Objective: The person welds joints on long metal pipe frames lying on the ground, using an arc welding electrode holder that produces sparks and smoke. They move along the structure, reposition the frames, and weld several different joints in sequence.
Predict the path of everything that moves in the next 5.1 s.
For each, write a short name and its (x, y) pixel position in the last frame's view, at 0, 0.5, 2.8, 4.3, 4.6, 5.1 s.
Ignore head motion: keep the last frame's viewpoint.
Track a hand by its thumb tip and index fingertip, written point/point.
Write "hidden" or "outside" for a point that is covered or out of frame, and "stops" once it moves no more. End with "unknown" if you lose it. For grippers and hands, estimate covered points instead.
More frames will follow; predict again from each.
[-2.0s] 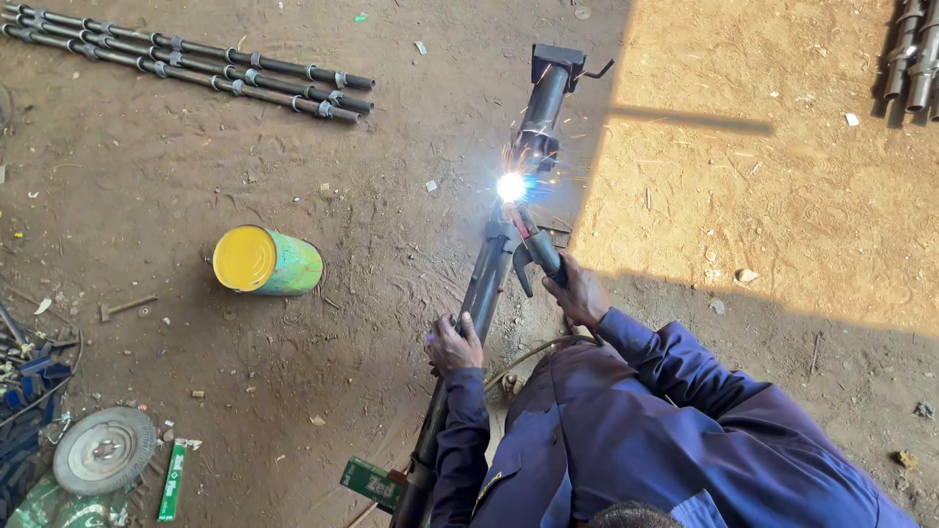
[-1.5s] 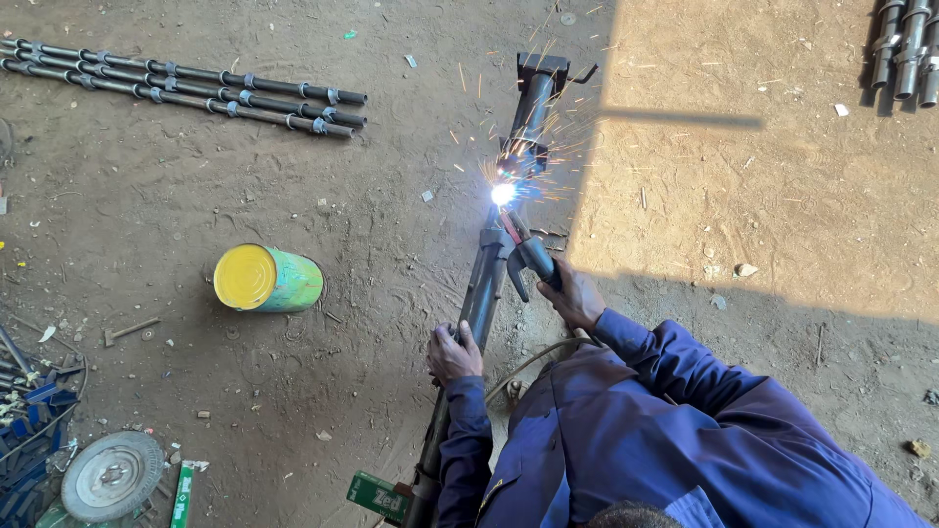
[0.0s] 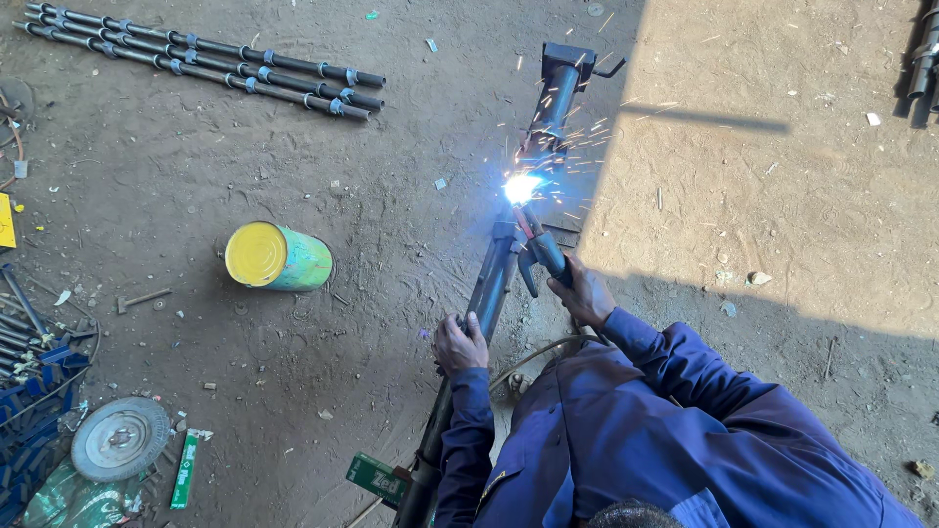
welding electrode holder with red jaws: (543, 246) (543, 245) (667, 257) (605, 344) (586, 353) (581, 361)
long steel pipe with welded collars: (477, 323) (478, 321) (464, 403) (432, 463) (437, 455) (457, 452)
left hand: (470, 311)/(456, 316) (471, 311)/(457, 316) (514, 309)/(481, 292) (487, 376)/(456, 350) (485, 375)/(452, 350) (494, 369)/(462, 342)
right hand: (548, 281)/(556, 258) (548, 281)/(558, 255) (683, 273)/(673, 271) (631, 383)/(623, 355) (618, 408)/(598, 351) (607, 414)/(592, 351)

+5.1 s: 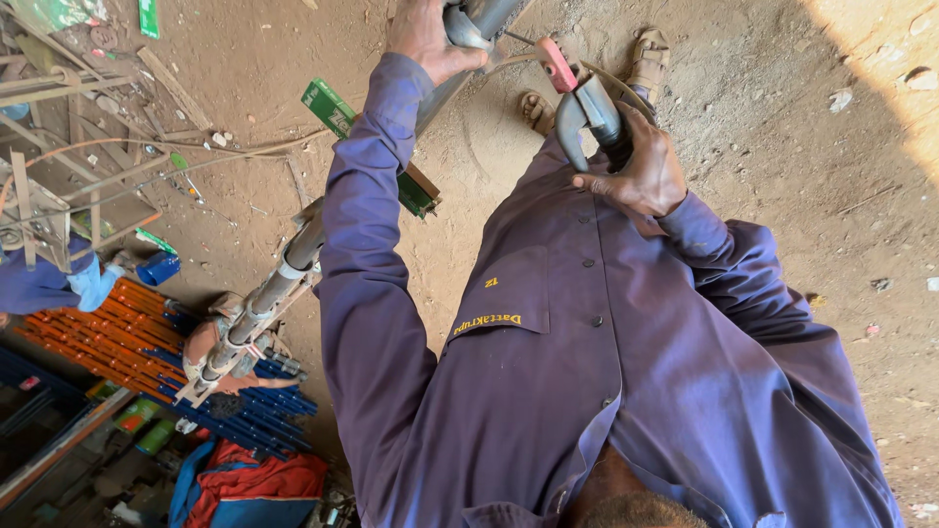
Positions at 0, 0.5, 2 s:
left hand: (483, 58)/outside (491, 51)/outside (500, 47)/outside

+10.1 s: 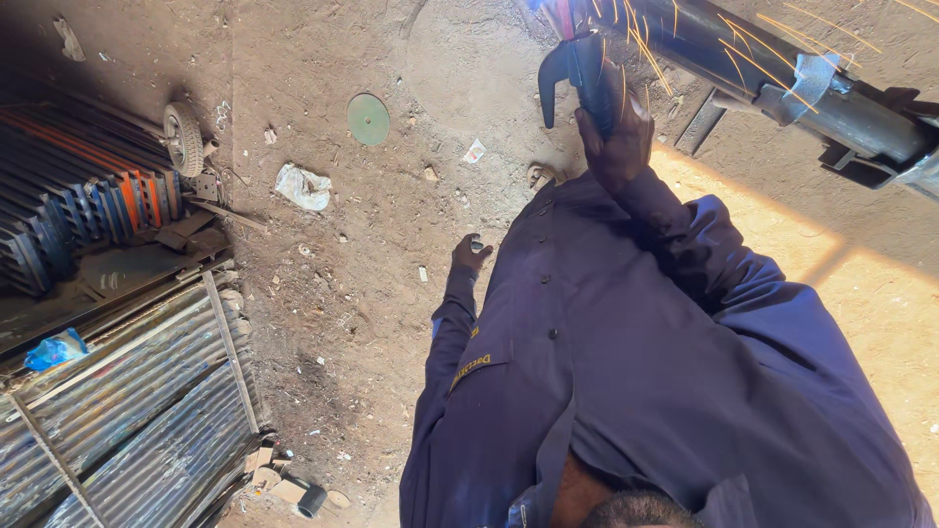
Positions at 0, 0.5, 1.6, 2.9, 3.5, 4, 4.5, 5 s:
welding electrode holder with red jaws: (585, 70) (582, 64) (582, 69) (579, 74) (549, 112) (527, 129) (471, 142) (355, 72)
left hand: (501, 239)/(482, 223) (503, 238)/(483, 223) (504, 240)/(486, 226) (503, 242)/(486, 228) (499, 244)/(482, 229) (467, 219)/(452, 201) (393, 181)/(377, 167) (181, 17)/(156, 6)
right hand: (579, 111)/(606, 58) (579, 108)/(607, 52) (581, 110)/(605, 55) (577, 116)/(600, 65) (558, 152)/(579, 104) (534, 164)/(549, 131) (473, 174)/(484, 145) (359, 101)/(375, 71)

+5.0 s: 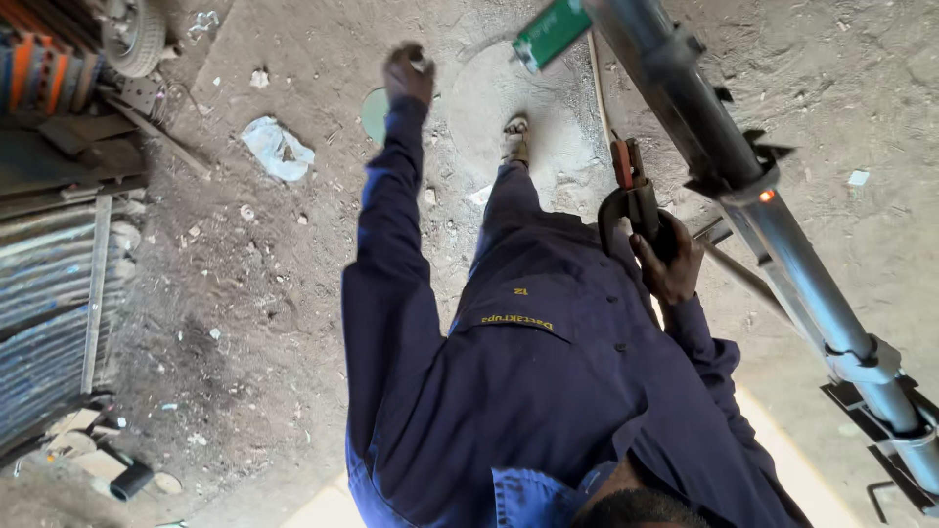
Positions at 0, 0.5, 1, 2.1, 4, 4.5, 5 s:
welding electrode holder with red jaws: (635, 205) (642, 204) (643, 208) (831, 322) (876, 328) (873, 328) (864, 320)
long steel pipe with welded collars: (668, 76) (668, 76) (668, 76) (666, 143) hidden hidden hidden
right hand: (634, 239)/(655, 214) (618, 237)/(649, 218) (625, 239)/(655, 225) (817, 354)/(829, 332) (870, 364)/(875, 330) (873, 368)/(870, 330) (859, 359)/(870, 321)

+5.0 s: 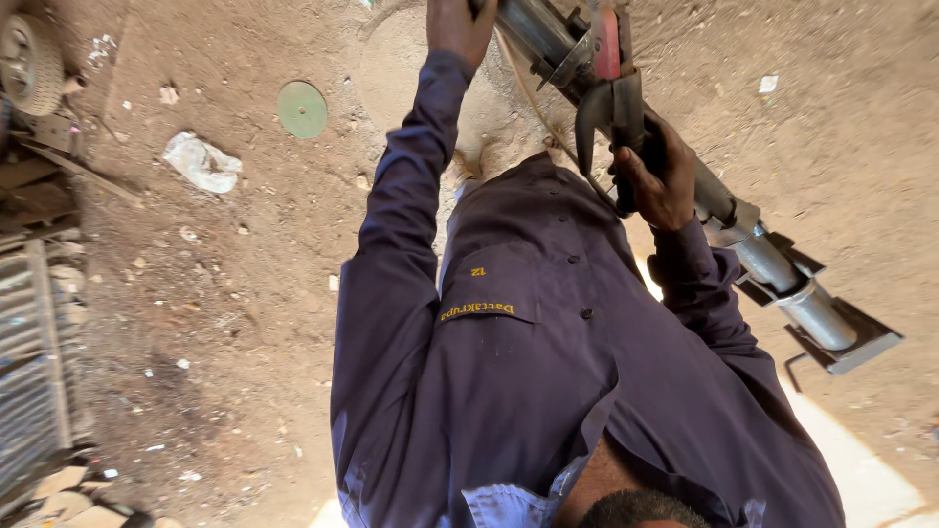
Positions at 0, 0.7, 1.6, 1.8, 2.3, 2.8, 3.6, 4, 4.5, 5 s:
welding electrode holder with red jaws: (616, 103) (544, 66) (537, 56) (543, 56) (551, 58) (546, 50) (551, 29) (557, 15) (557, 21) (558, 32)
right hand: (618, 145)/(631, 107) (552, 96)/(569, 63) (554, 82)/(562, 52) (560, 76)/(565, 46) (560, 77)/(574, 47) (554, 71)/(571, 41) (566, 52)/(576, 20) (571, 37)/(576, 3) (571, 43)/(578, 12) (571, 54)/(580, 27)

